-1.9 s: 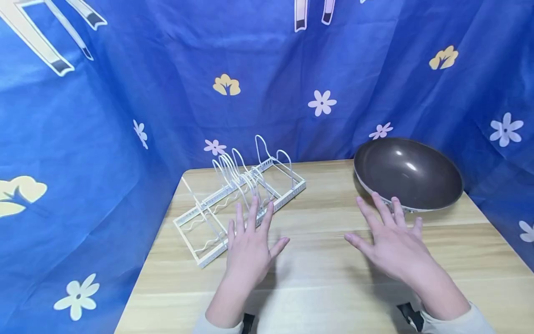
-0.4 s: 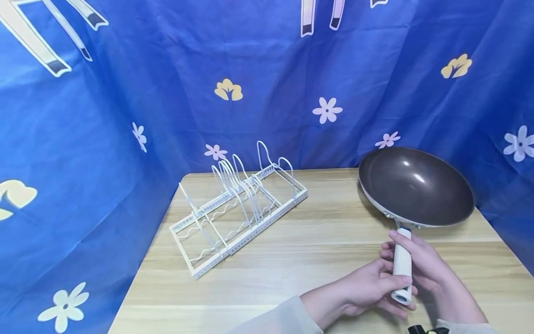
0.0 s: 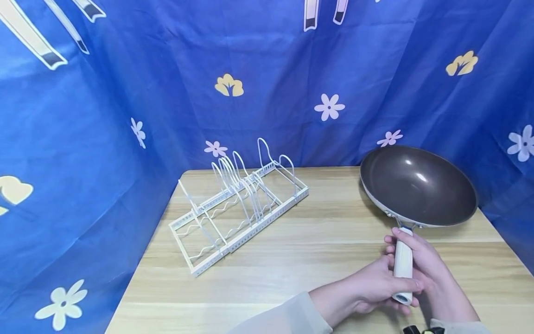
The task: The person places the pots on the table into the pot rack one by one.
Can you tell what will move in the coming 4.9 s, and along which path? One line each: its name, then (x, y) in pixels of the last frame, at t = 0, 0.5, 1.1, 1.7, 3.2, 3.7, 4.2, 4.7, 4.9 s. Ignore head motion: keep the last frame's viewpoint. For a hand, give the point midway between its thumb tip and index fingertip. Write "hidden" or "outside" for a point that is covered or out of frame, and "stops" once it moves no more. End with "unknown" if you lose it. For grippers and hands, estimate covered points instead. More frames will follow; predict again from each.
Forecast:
black and white wok with white handle: (418, 189) (418, 188) (419, 188) (418, 188) (419, 184) (424, 174) (419, 166) (413, 159) (408, 157)
left hand: (409, 283) (413, 290) (404, 292) (394, 291) (386, 301) (385, 300) (382, 298) (379, 299) (377, 299)
right hand: (381, 233) (383, 230) (378, 234) (374, 237) (370, 242) (371, 239) (366, 235) (361, 231) (358, 231)

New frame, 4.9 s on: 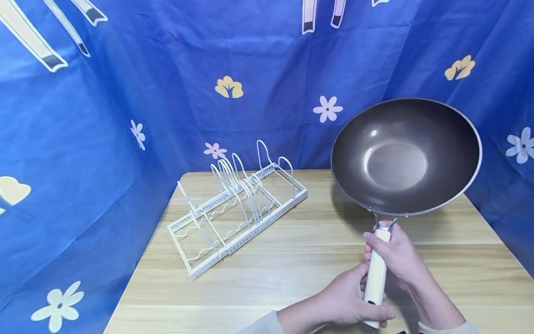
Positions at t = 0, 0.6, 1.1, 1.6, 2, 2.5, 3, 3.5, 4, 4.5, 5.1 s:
black and white wok with white handle: (406, 160) (391, 149) (380, 141) (363, 132) (352, 127) (336, 121) (319, 118) (301, 115) (282, 122) (272, 127) (263, 136)
left hand: (375, 302) (370, 301) (367, 299) (359, 289) (354, 283) (351, 283) (345, 279) (339, 278) (331, 277) (326, 276) (322, 277)
right hand: (356, 234) (346, 231) (339, 229) (328, 226) (323, 224) (315, 221) (307, 219) (299, 215) (288, 215) (282, 214) (278, 216)

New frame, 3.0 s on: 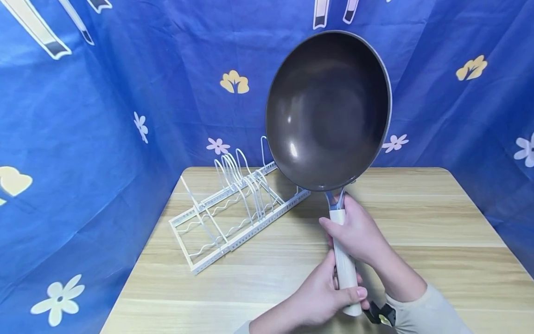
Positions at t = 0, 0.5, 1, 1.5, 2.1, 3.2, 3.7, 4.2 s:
black and white wok with white handle: (329, 115) (310, 112) (290, 118) (279, 123) (270, 132) (264, 153) (265, 158) (267, 159)
left hand: (351, 280) (344, 279) (337, 278) (331, 277) (328, 277) stops
right hand: (313, 218) (305, 214) (294, 213) (287, 212) (283, 214) (282, 225) stops

